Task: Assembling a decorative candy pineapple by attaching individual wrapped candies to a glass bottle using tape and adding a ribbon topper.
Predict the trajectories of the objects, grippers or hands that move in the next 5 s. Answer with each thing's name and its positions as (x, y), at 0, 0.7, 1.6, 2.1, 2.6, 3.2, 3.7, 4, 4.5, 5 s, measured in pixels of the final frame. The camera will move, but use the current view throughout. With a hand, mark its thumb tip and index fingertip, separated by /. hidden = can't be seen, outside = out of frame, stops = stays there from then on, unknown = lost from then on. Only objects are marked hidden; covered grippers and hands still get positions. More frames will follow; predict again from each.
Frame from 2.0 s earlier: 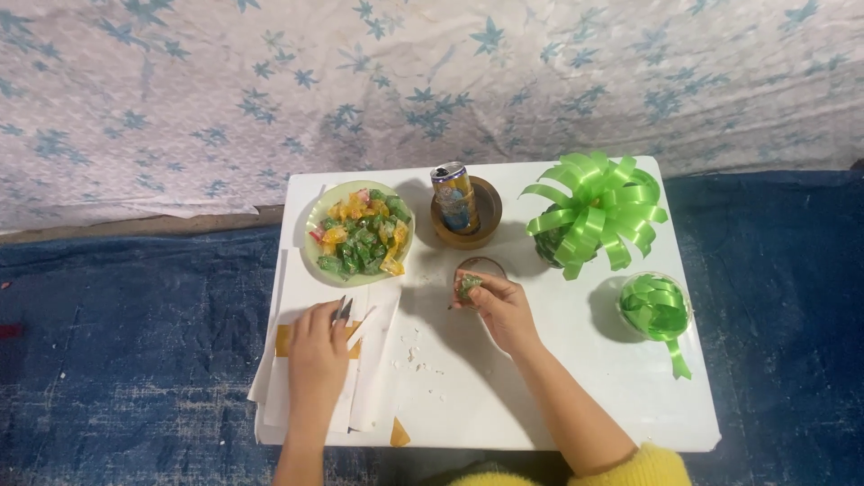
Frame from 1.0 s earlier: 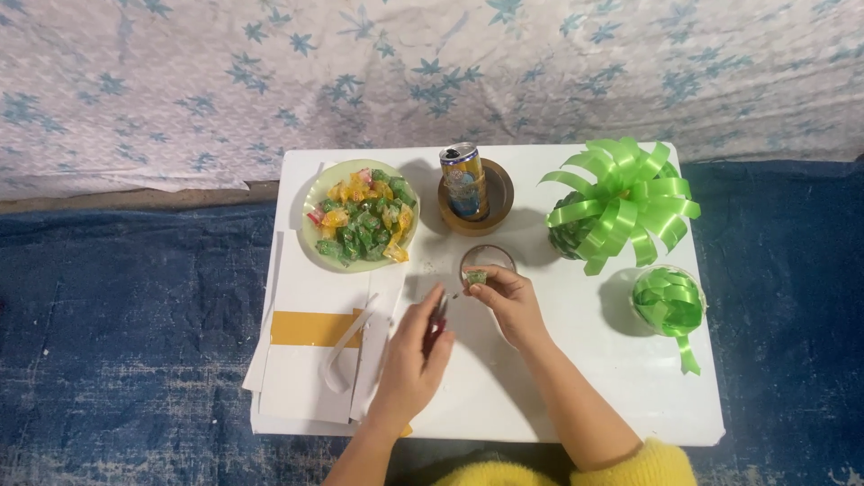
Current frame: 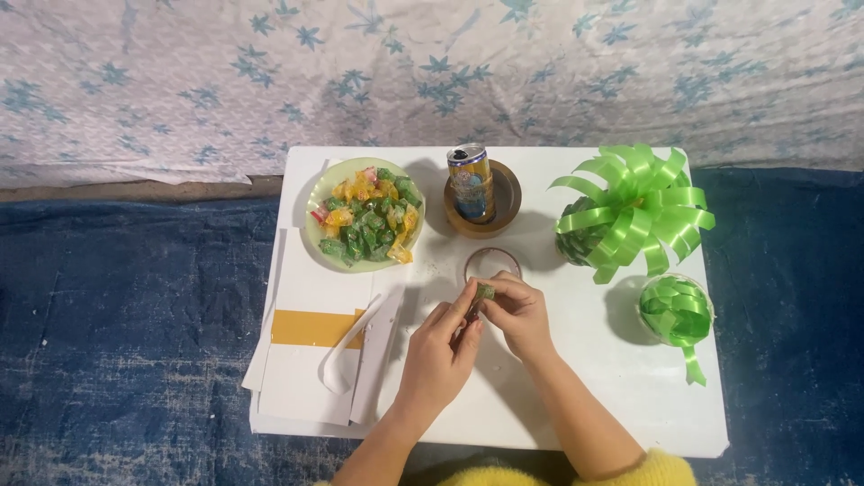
red-handled thread snips: (466, 321) (460, 323) (467, 330) (468, 330) (467, 331) (441, 312) (471, 327) (472, 326) (473, 329) (466, 323)
left hand: (476, 325)/(473, 281) (467, 334)/(462, 280) (478, 337)/(467, 286) (480, 336)/(470, 283) (479, 337)/(472, 283) (450, 320)/(436, 265) (481, 337)/(472, 284) (483, 336)/(470, 283) stops

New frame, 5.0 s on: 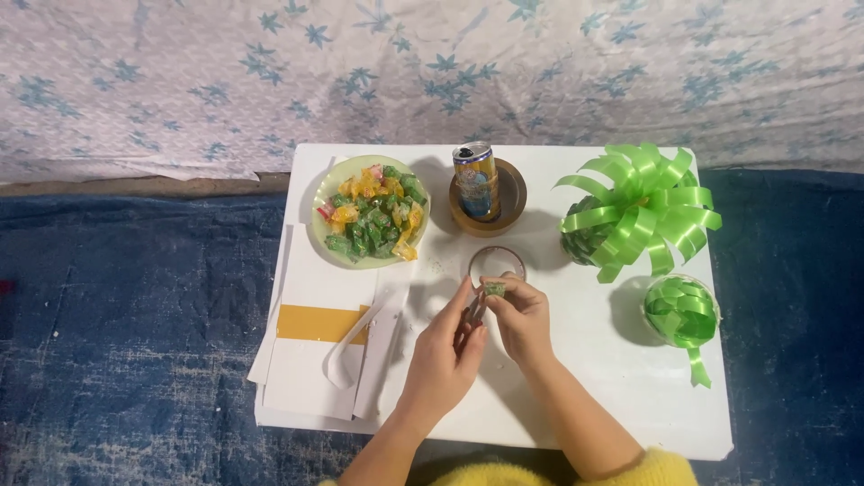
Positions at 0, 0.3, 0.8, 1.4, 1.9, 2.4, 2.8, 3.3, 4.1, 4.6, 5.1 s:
red-handled thread snips: (470, 320) (475, 318) (478, 316) (419, 306) (458, 315) (447, 302) (462, 296) (469, 286) (478, 317) (485, 340) (427, 335)
green wrapped candy: (494, 289) (493, 291) (496, 297) (486, 290) (489, 319) (483, 306) hidden hidden hidden hidden hidden
roll of white tape: (497, 270) (497, 270) (497, 270) (497, 270) (497, 270) (497, 270) (498, 273) (489, 279) (484, 261) (480, 262) (480, 268)
left hand: (480, 330)/(469, 280) (485, 326)/(477, 277) (489, 325)/(480, 281) (435, 295)/(444, 275) (478, 307)/(491, 291) (472, 296)/(469, 302) (461, 302)/(487, 274) (480, 291)/(482, 287) (428, 292)/(441, 272) (487, 344)/(507, 354) (449, 329)/(457, 307)
right hand: (485, 299)/(485, 284) (486, 300)/(483, 286) (489, 305)/(490, 288) (481, 302)/(478, 284) (498, 321)/(477, 254) (488, 316)/(471, 274) (522, 271)/(522, 259) (526, 279)/(508, 263) (506, 285)/(498, 279) (513, 287)/(500, 278) (509, 290)/(504, 290)

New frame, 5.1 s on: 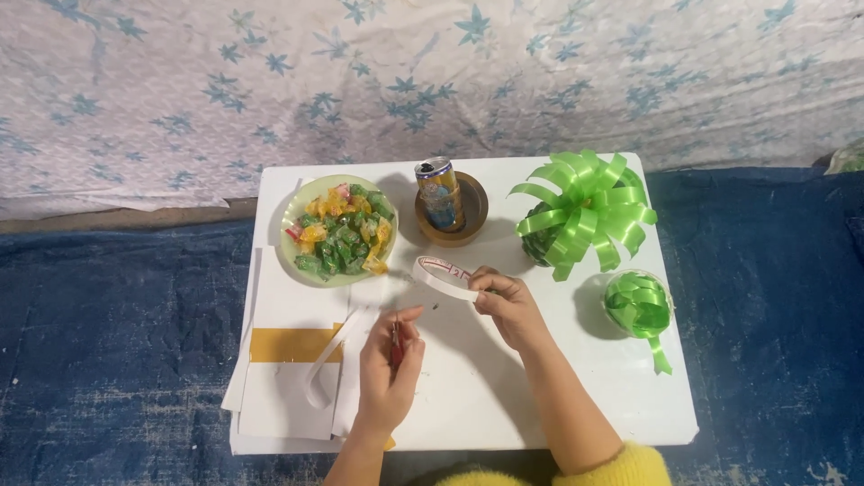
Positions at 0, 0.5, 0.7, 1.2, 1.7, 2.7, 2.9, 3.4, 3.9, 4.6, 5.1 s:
red-handled thread snips: (396, 346) (465, 326) (467, 327) (471, 322) (473, 323) (322, 338) (331, 334) (312, 351) stops
green wrapped candy: hidden hidden hidden hidden hidden (487, 300) (484, 300) (482, 313) (465, 285) (457, 285) (449, 288)
roll of white tape: (447, 278) (448, 279) (445, 286) (444, 291) (444, 293) (452, 287) (448, 301) stops
small piece of white tape: hidden hidden hidden hidden hidden hidden hidden hidden (425, 280) (444, 284) (430, 273)
left hand: (417, 338)/(423, 316) (461, 334)/(482, 352) (464, 332)/(483, 351) (469, 330)/(482, 352) (470, 332)/(484, 355) (336, 344)/(318, 324) (350, 339)/(327, 308) (467, 333)/(469, 332) (416, 283)/(421, 288) (428, 289)/(439, 289) (425, 289)/(427, 279)
right hand: (475, 296)/(470, 297) (476, 300)/(471, 297) (476, 303)/(470, 304) (478, 307)/(468, 308) (478, 310)/(469, 310) (462, 309)/(454, 300) (468, 312)/(455, 296) (466, 333)/(449, 310) (464, 291)/(460, 266) (449, 289)/(453, 275) (443, 291)/(447, 277)

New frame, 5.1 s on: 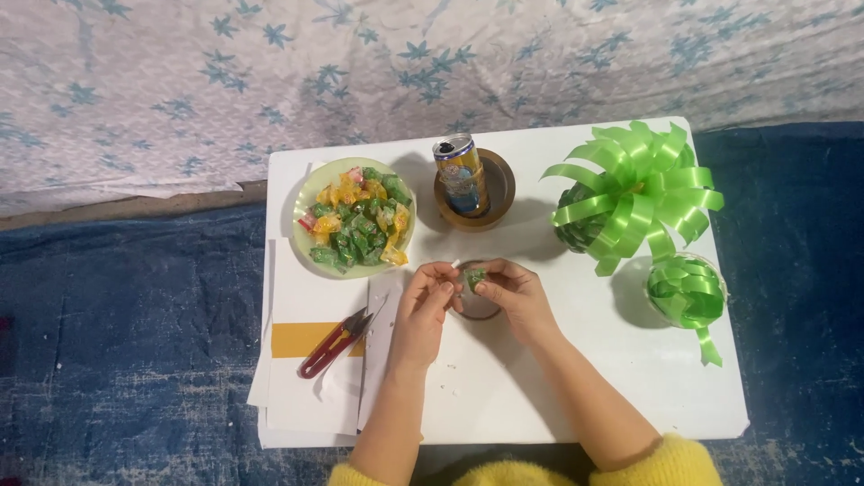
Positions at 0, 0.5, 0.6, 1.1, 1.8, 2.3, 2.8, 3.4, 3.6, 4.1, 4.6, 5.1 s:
green wrapped candy: (475, 279) (476, 278) (477, 279) (478, 280) (484, 286) (473, 290) (471, 297) (474, 283) stops
small piece of white tape: (455, 265) (472, 279) (473, 278) (476, 275) hidden hidden hidden hidden hidden hidden hidden hidden
left hand: (449, 283)/(452, 271) (458, 282)/(467, 281) (458, 282)/(468, 280) (461, 282)/(471, 277) (461, 284)/(475, 279) (460, 283)/(462, 282) (461, 284)/(459, 292) (462, 283)/(467, 283) (463, 282)/(468, 282) (458, 285)/(462, 285) stops
right hand: (469, 283)/(472, 268) (470, 283)/(473, 269) (472, 282)/(473, 268) (468, 285)/(468, 269) (479, 275)/(478, 271) (474, 285)/(469, 275) (473, 291)/(470, 283) stops

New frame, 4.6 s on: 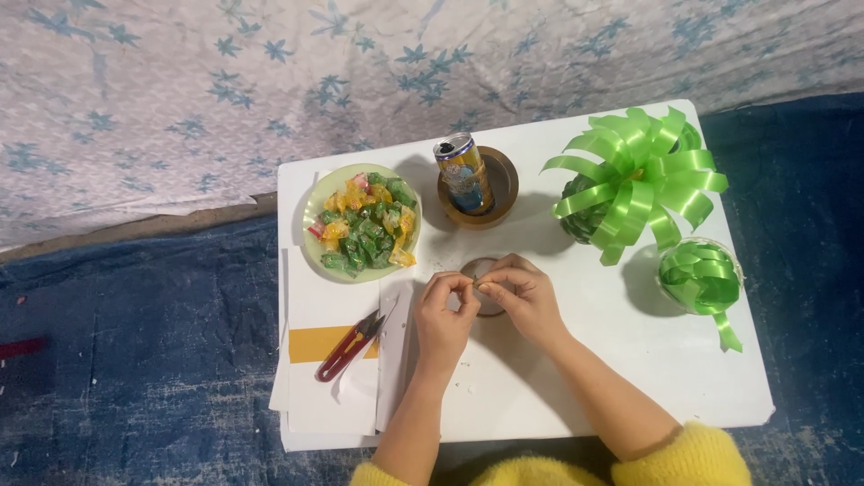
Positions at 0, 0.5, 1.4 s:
green wrapped candy: (475, 285) (478, 284) (503, 264)
left hand: (467, 287)/(468, 285) (469, 286)/(472, 285) (505, 317)/(493, 329)
right hand: (482, 283)/(481, 286) (482, 283)/(481, 284) (507, 257)/(507, 254)

